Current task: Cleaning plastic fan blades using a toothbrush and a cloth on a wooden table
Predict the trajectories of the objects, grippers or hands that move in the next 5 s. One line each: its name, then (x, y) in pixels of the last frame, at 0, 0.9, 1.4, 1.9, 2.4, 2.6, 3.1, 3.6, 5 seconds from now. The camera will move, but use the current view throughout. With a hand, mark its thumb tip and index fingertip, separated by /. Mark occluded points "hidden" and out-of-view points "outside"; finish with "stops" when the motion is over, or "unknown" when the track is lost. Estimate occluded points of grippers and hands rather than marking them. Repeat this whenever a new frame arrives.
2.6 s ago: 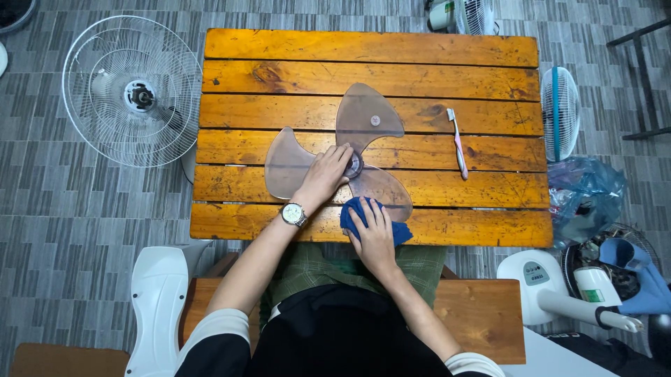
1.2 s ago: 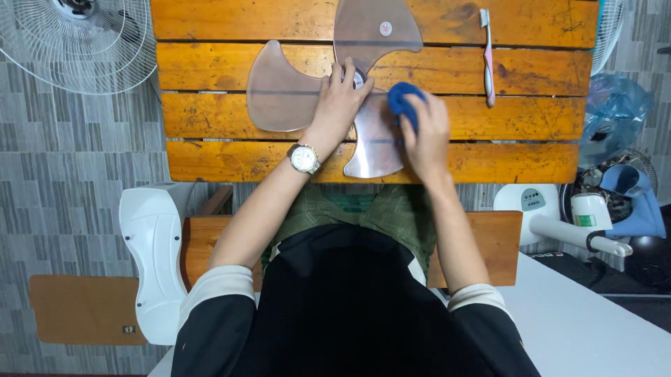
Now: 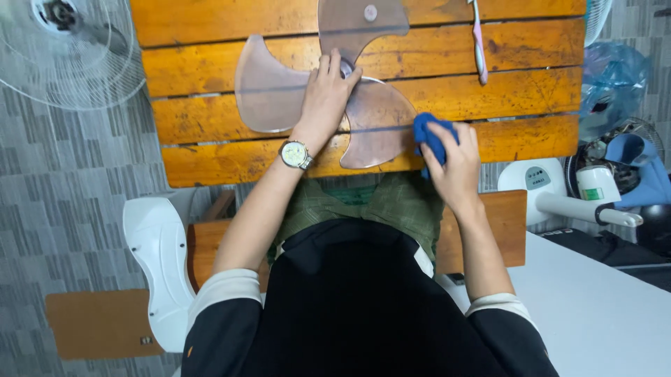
blue cloth: (433, 138) (396, 109) (364, 171) (352, 194) (557, 124) (475, 103) (409, 117) (438, 122) (428, 140)
left hand: (329, 94)/(356, 66) (350, 98)/(357, 75) (341, 86)/(356, 67) (348, 94)/(352, 63) (346, 94)/(351, 64) (345, 93)/(352, 63) (345, 82)/(354, 70) (339, 84)/(353, 71) (340, 99)/(349, 72)
right hand: (423, 145)/(428, 126) (376, 127)/(378, 106) (352, 188)/(344, 171) (358, 192)/(351, 177) (598, 126)/(594, 99) (496, 98)/(503, 80) (404, 127)/(409, 101) (461, 108)/(462, 96) (425, 131)/(435, 117)

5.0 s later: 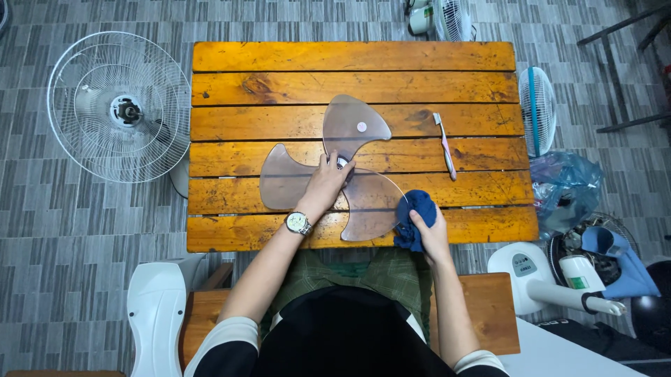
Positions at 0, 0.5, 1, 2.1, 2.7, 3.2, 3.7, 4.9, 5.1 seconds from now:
blue cloth: (414, 219) (435, 224) (433, 228) (425, 231) (429, 235) (398, 253) (411, 244) (460, 245) (457, 250)
left hand: (343, 184)/(351, 164) (342, 184)/(352, 163) (347, 186)/(351, 160) (322, 229)/(319, 227) (318, 233)/(318, 235) (352, 229)/(386, 228) (288, 230)/(343, 220) (363, 204)/(357, 174) (352, 188)/(347, 160)
right hand: (411, 211)/(418, 201) (449, 214)/(445, 207) (453, 217)/(444, 212) (445, 217)/(431, 213) (446, 219)/(434, 217) (419, 232)/(400, 228) (424, 226)/(406, 224) (479, 234)/(473, 231) (475, 239)/(471, 237)

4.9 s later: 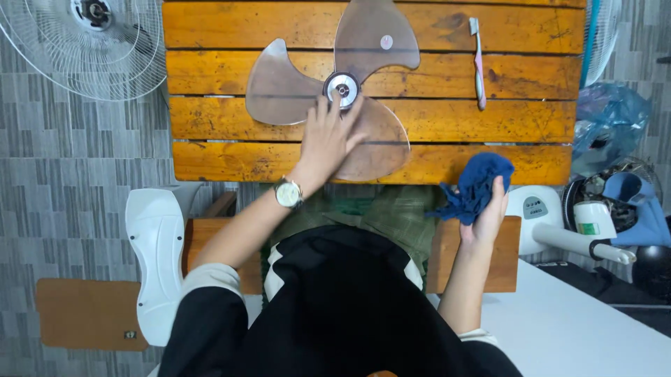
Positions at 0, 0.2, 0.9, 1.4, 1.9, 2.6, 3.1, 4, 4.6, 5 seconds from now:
translucent three-blade plastic fan propeller: (342, 90) (342, 92) (343, 87) (357, 74) (357, 74) (295, 22) (293, 19) (276, 22) (294, 33) (306, 53)
blue cloth: (477, 187) (472, 193) (468, 192) (457, 155) (402, 114) (417, 147) (450, 108) (500, 120) (444, 122) (466, 134)
left hand: (369, 135)/(365, 97) (358, 116)/(354, 80) (355, 111)/(357, 78) (374, 92)/(372, 51) (378, 93)/(369, 47) (322, 39)/outside (326, 35)/outside (311, 38)/outside (322, 44)/outside (272, 31)/(312, 18)
right hand: (501, 176)/(495, 172) (496, 181)/(491, 179) (492, 182)/(486, 179) (493, 149)/(466, 130) (451, 114)/(420, 92) (452, 139)/(422, 120) (478, 103)/(480, 78) (515, 102)/(527, 90) (472, 103)/(477, 82) (500, 122)/(507, 102)

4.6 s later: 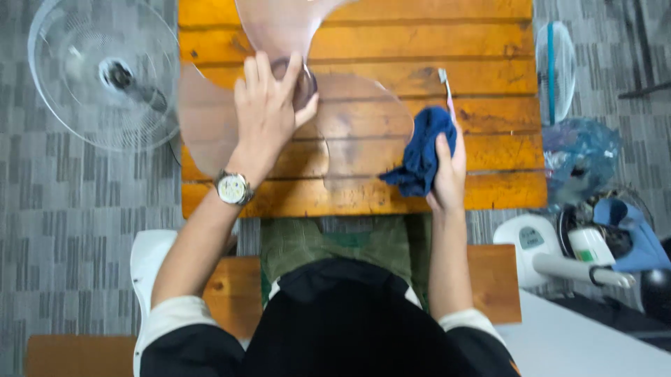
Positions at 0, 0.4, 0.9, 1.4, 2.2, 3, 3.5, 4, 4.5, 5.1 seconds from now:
translucent three-blade plastic fan propeller: (290, 84) (301, 98) (328, 111) (310, 104) (292, 88) (318, 109) (328, 110) (287, 110) (269, 117) (281, 121)
blue cloth: (423, 151) (443, 161) (445, 140) (236, 72) (265, 176) (294, 167) (209, 141) (245, 188) (288, 171) (305, 135)
left hand: (313, 92)/(291, 52) (273, 83)/(305, 72) (293, 96)/(334, 86) (290, 91)/(326, 69) (253, 79)/(291, 64) (286, 96)/(310, 80) (295, 111)/(292, 80) (296, 116)/(272, 88) (281, 122)/(253, 91) (290, 166)/(259, 95)
right hand: (443, 134)/(447, 117) (469, 148)/(474, 133) (496, 143)/(462, 113) (227, 69)/(228, 49) (255, 200)/(248, 188) (290, 176)/(289, 156) (182, 165)/(179, 146) (246, 195)/(234, 181) (278, 183)/(270, 169) (299, 146)/(280, 123)

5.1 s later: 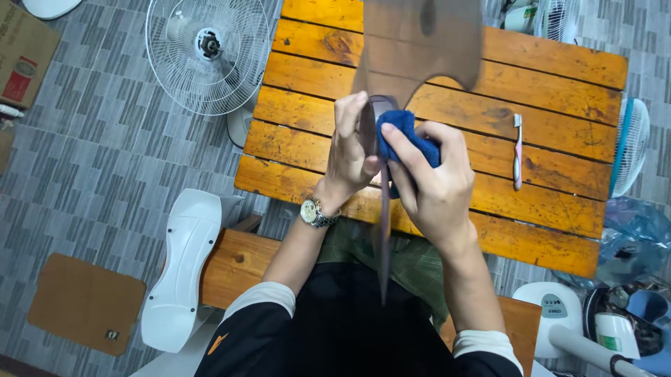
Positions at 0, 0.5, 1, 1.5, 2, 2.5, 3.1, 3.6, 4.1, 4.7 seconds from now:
translucent three-blade plastic fan propeller: (380, 126) (379, 127) (385, 134) (368, 128) (363, 129) (364, 119) (365, 122) (331, 115) (301, 114) (311, 139)
blue cloth: (405, 145) (434, 174) (418, 165) (457, 175) (457, 179) (425, 171) (417, 160) (419, 180) (465, 201) (433, 133)
left hand: (375, 168)/(366, 98) (374, 165)/(356, 99) (395, 163)/(367, 106) (354, 129)/(351, 95) (319, 116)/(360, 96) (319, 111)/(356, 90) (331, 95)/(365, 96) (296, 122)/(319, 100) (278, 123)/(316, 101) (276, 149)/(305, 119)
right hand: (394, 154)/(386, 128) (430, 177)/(418, 161) (419, 168)/(405, 140) (470, 166)/(464, 133) (467, 175)/(465, 145) (429, 168)/(427, 148) (414, 159)/(410, 143) (420, 179)/(418, 166) (482, 200)/(476, 180) (434, 124)/(429, 111)

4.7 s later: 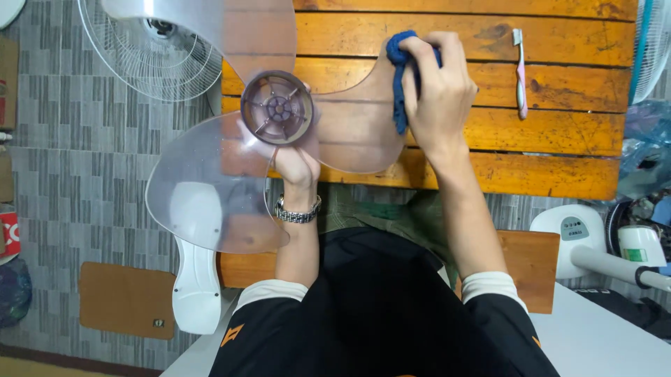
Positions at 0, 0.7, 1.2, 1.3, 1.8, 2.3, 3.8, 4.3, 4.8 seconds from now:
translucent three-blade plastic fan propeller: (277, 108) (275, 115) (269, 121) (267, 122) (293, 128) (285, 121) (256, 126) (259, 128) (253, 136)
blue cloth: (407, 73) (387, 102) (408, 98) (409, 101) (424, 111) (397, 108) (347, 164) (350, 163) (401, 134)
left hand: (240, 127)/(266, 86) (253, 128)/(279, 91) (245, 131)/(272, 97) (244, 131)/(272, 97) (248, 141)/(276, 106) (251, 131)/(275, 97) (218, 163)/(232, 112) (226, 167)/(237, 117) (214, 158)/(241, 120)
right hand: (407, 62)/(397, 47) (377, 98)/(370, 88) (398, 70)/(396, 56) (389, 80)/(391, 59) (408, 75)/(410, 79) (397, 91)/(404, 73) (321, 175)/(323, 164) (326, 174)/(327, 163) (394, 124)/(403, 113)

